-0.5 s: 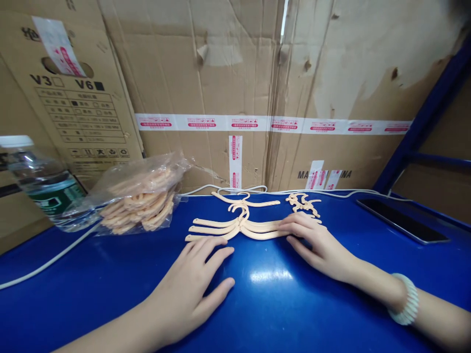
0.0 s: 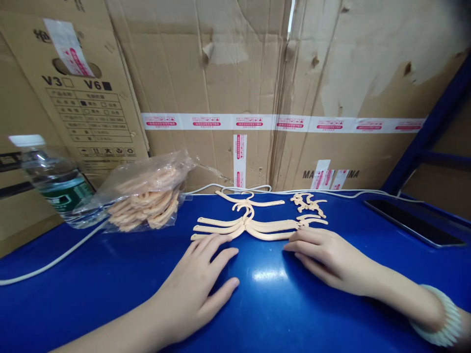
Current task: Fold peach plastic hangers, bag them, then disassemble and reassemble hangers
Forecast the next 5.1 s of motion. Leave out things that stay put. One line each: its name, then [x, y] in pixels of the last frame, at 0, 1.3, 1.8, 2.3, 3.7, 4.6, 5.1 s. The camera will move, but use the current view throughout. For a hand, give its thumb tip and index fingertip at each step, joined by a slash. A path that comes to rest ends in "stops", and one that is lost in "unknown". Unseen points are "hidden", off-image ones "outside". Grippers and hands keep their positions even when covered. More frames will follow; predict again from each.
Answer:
peach plastic hanger: [247, 202] [247, 202] [247, 202] [247, 202] [247, 198] [240, 226] [241, 229]
small peach hanger end piece: hidden hidden hidden hidden [305, 188] [307, 197] [302, 205]
right hand: [299, 253]/[283, 253] [299, 249]/[284, 247] [299, 250]/[285, 249] [308, 227]/[298, 228] [298, 186]/[296, 187] [297, 217]/[296, 215] [296, 222]/[297, 225]

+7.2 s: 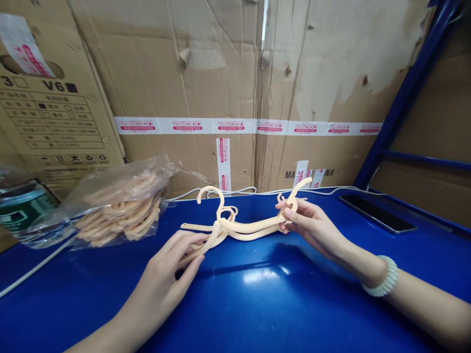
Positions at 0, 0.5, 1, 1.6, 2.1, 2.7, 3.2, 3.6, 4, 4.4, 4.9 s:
peach plastic hanger: [222, 225] [228, 226] [224, 242] [224, 238] [229, 232] stops
small peach hanger end piece: [294, 195] [310, 201] [296, 232] [292, 233] [303, 233] [303, 233] [303, 233] [303, 233] [303, 233] [303, 233] [303, 227]
left hand: [203, 254]/[212, 239] [195, 250]/[212, 240] [187, 255]/[201, 255] [185, 251]/[195, 253] [197, 258]/[205, 248] [205, 268]/[216, 247] [203, 269]/[217, 248] stops
right hand: [283, 212]/[278, 209] [307, 197]/[301, 200] [292, 237]/[295, 235] [290, 230]/[293, 233] [267, 265]/[255, 225] [315, 203]/[289, 192] [290, 205]/[270, 202] [289, 204]/[283, 200] [287, 205]/[279, 199] [283, 202]/[274, 197] [260, 237]/[259, 210]

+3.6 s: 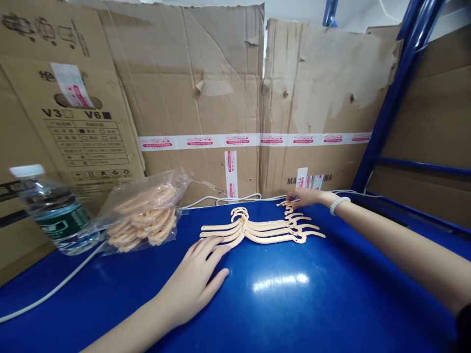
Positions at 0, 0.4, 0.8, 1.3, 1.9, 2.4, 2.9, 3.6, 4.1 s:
peach plastic hanger: [244, 232] [244, 232] [244, 232] [244, 232] [252, 227] stops
peach plastic hanger: [244, 227] [244, 227] [244, 227] [244, 227] [250, 224] stops
small peach hanger end piece: [307, 234] [307, 234] [307, 234] [307, 229] [308, 221] [307, 218] [304, 216] stops
left hand: [223, 267]/[235, 247] [224, 267]/[233, 249] [224, 267]/[234, 249] [226, 267]/[234, 250] [231, 271]/[236, 248] [225, 266]/[229, 243] [226, 265]/[228, 242] [224, 264]/[228, 244] [227, 270]/[239, 262]
right hand: [293, 208]/[287, 204] [291, 209]/[284, 204] [288, 206]/[278, 202] [270, 237]/[267, 214] [274, 232]/[265, 218] [278, 232]/[267, 219] [279, 229]/[267, 218] [278, 230]/[268, 218] [297, 199]/[288, 197]

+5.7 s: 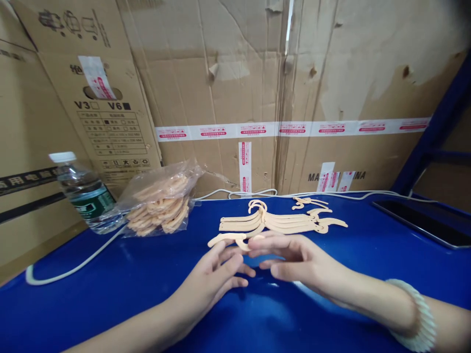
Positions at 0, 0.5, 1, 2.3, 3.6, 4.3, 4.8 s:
peach plastic hanger: [263, 226] [263, 226] [260, 217] [282, 222] [283, 230] [283, 236] [282, 238]
small peach hanger end piece: [328, 223] [328, 223] [321, 216] hidden hidden [334, 224] [336, 225]
small peach hanger end piece: [232, 238] [217, 241] [206, 236] [205, 232] [202, 232] stops
left hand: [244, 256]/[247, 246] [234, 243]/[225, 254] [231, 239]/[217, 245] [223, 239]/[216, 243] [223, 238]/[220, 239] [225, 243]/[212, 246] [228, 246]/[210, 246]
right hand: [267, 276]/[250, 250] [276, 250]/[265, 220] [277, 231]/[266, 211] [298, 231]/[292, 229] [302, 235]/[295, 232] [309, 240]/[294, 235] [306, 239]/[296, 236]

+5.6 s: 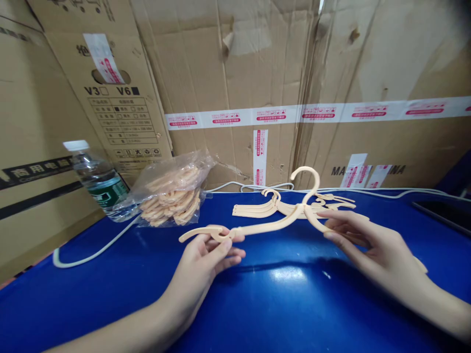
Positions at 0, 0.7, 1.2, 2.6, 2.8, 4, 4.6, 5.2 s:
peach plastic hanger: [302, 210] [288, 240] [290, 237] [287, 230] stops
small peach hanger end piece: [421, 266] [412, 264] hidden hidden [369, 245] [367, 239] [373, 240] [373, 240]
small peach hanger end piece: [208, 232] [211, 262] [214, 260] [216, 242] [212, 250] stops
small peach hanger end piece: hidden hidden hidden hidden hidden hidden [331, 196] [318, 191]
left hand: [243, 242]/[232, 239] [272, 347]/[286, 293] [273, 337]/[290, 286] [270, 322]/[277, 276] [269, 322]/[276, 276] [264, 318]/[269, 271] [264, 317]/[281, 292] [261, 319]/[280, 299]
right hand: [329, 232]/[320, 218] [323, 252]/[317, 259] [354, 249]/[352, 255] [331, 230]/[324, 213] [346, 229]/[333, 217] [371, 235]/[372, 239] [354, 200]/[347, 201] [312, 191]/[314, 188]

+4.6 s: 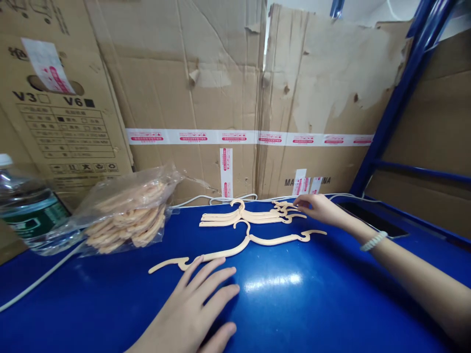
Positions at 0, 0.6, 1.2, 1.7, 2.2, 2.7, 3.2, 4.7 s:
peach plastic hanger: [241, 218] [241, 218] [241, 218] [241, 218] [243, 219] [245, 212] [262, 223] [254, 240]
small peach hanger end piece: [283, 204] [275, 200] [264, 210] [202, 258] [179, 248] [156, 243] [173, 239] [162, 243]
left hand: [226, 319]/[241, 292] [223, 321]/[240, 298] [228, 305]/[240, 291] [221, 267]/[220, 274] [204, 249]/[198, 255] [191, 239]/[186, 240] [193, 243]/[187, 250] [194, 245]/[183, 257]
right hand: [298, 206]/[295, 207] [271, 201]/[273, 197] [267, 208]/[264, 205] [242, 261]/[239, 253] [267, 223]/[266, 223] [271, 219]/[274, 217] [283, 233]/[279, 232] [280, 249]/[275, 246]

